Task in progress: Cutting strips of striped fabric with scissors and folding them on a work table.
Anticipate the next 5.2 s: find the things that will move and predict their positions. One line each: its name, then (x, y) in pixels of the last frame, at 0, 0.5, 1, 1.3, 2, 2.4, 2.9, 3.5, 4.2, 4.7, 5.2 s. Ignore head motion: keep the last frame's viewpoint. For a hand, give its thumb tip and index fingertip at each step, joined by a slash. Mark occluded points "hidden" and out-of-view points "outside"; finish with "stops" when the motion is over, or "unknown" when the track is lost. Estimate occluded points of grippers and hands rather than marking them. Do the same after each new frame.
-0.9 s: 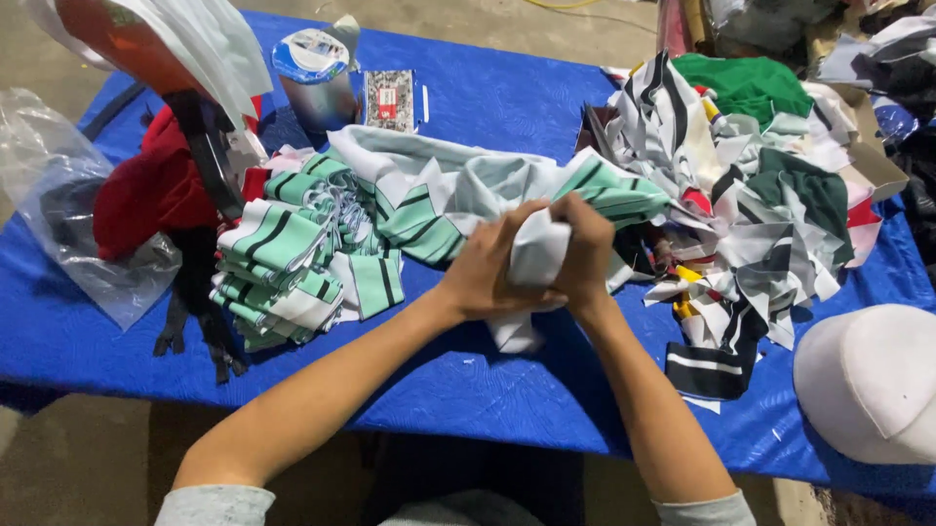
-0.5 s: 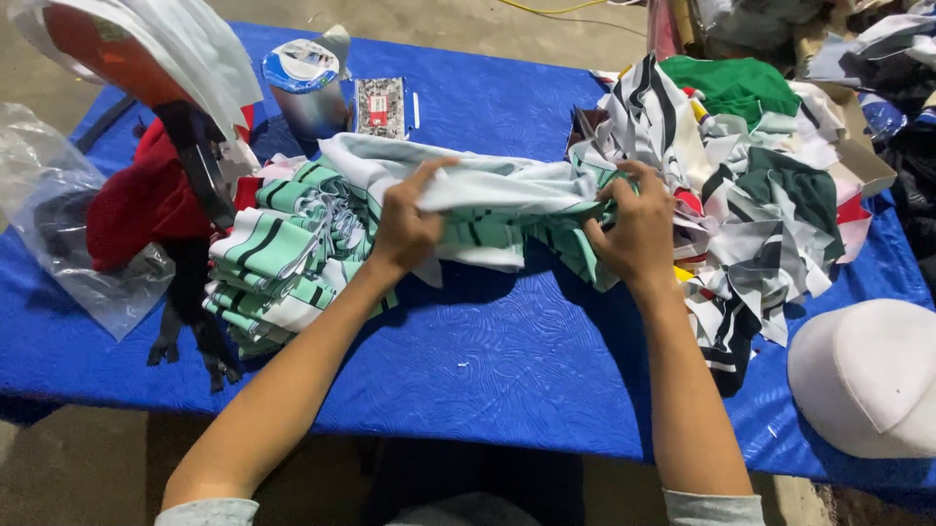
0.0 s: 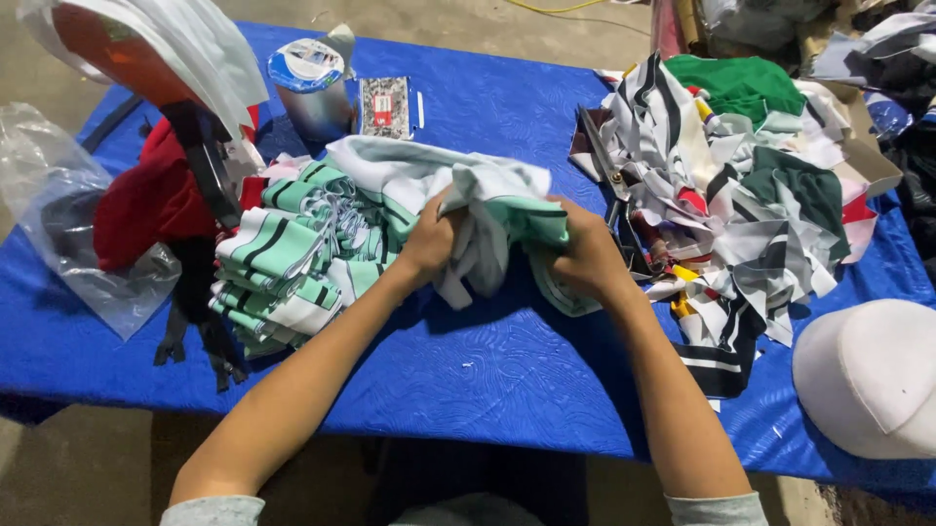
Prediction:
mint green striped fabric sheet with white edges: (475, 212) (518, 273) (531, 183) (513, 193) (521, 193) (563, 175) (565, 173) (569, 174) (560, 240) (559, 244) (555, 230)
left hand: (459, 208)/(479, 191) (480, 185)/(484, 200) (489, 106)/(441, 23) (525, 254)/(510, 204) (543, 255)/(529, 223) (470, 224)/(477, 228) (480, 236)/(490, 227) (467, 188)/(495, 209) (520, 254)/(530, 202) (502, 236)/(480, 175) (499, 241)/(502, 211)
right hand: (533, 250)/(527, 200) (569, 226)/(562, 213) (632, 93)/(670, 55) (526, 245)/(553, 214) (594, 229)/(594, 224) (757, 197)/(751, 178) (498, 306)/(506, 223) (536, 253)/(550, 247) (498, 282)/(520, 223) (580, 222)/(594, 197) (566, 219)/(585, 197)

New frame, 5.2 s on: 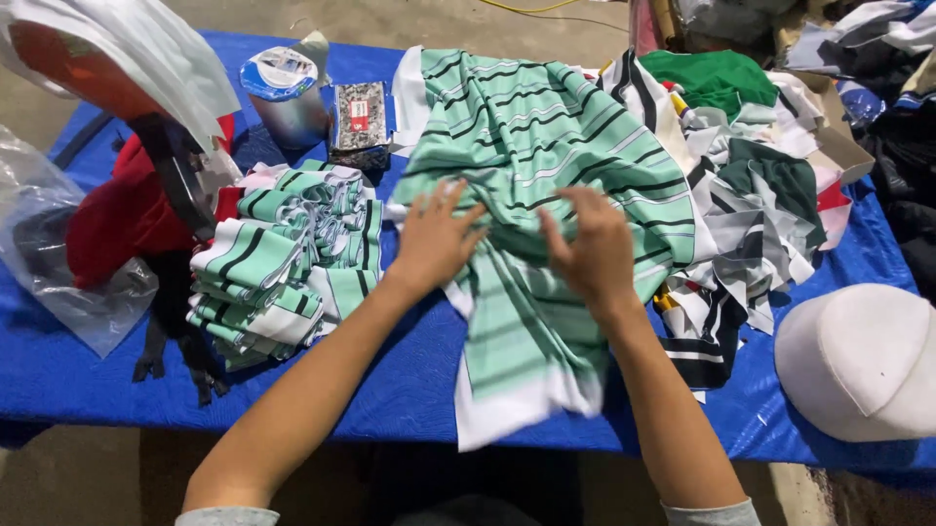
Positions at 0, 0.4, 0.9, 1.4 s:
mint green striped fabric sheet with white edges: (534, 226) (515, 225) (510, 231) (516, 241)
left hand: (479, 239)/(482, 209) (506, 266)/(527, 241) (509, 237)/(522, 203) (485, 218)/(448, 230)
right hand: (543, 215)/(561, 192) (603, 203)/(605, 178) (552, 279)/(541, 194) (613, 258)/(637, 179)

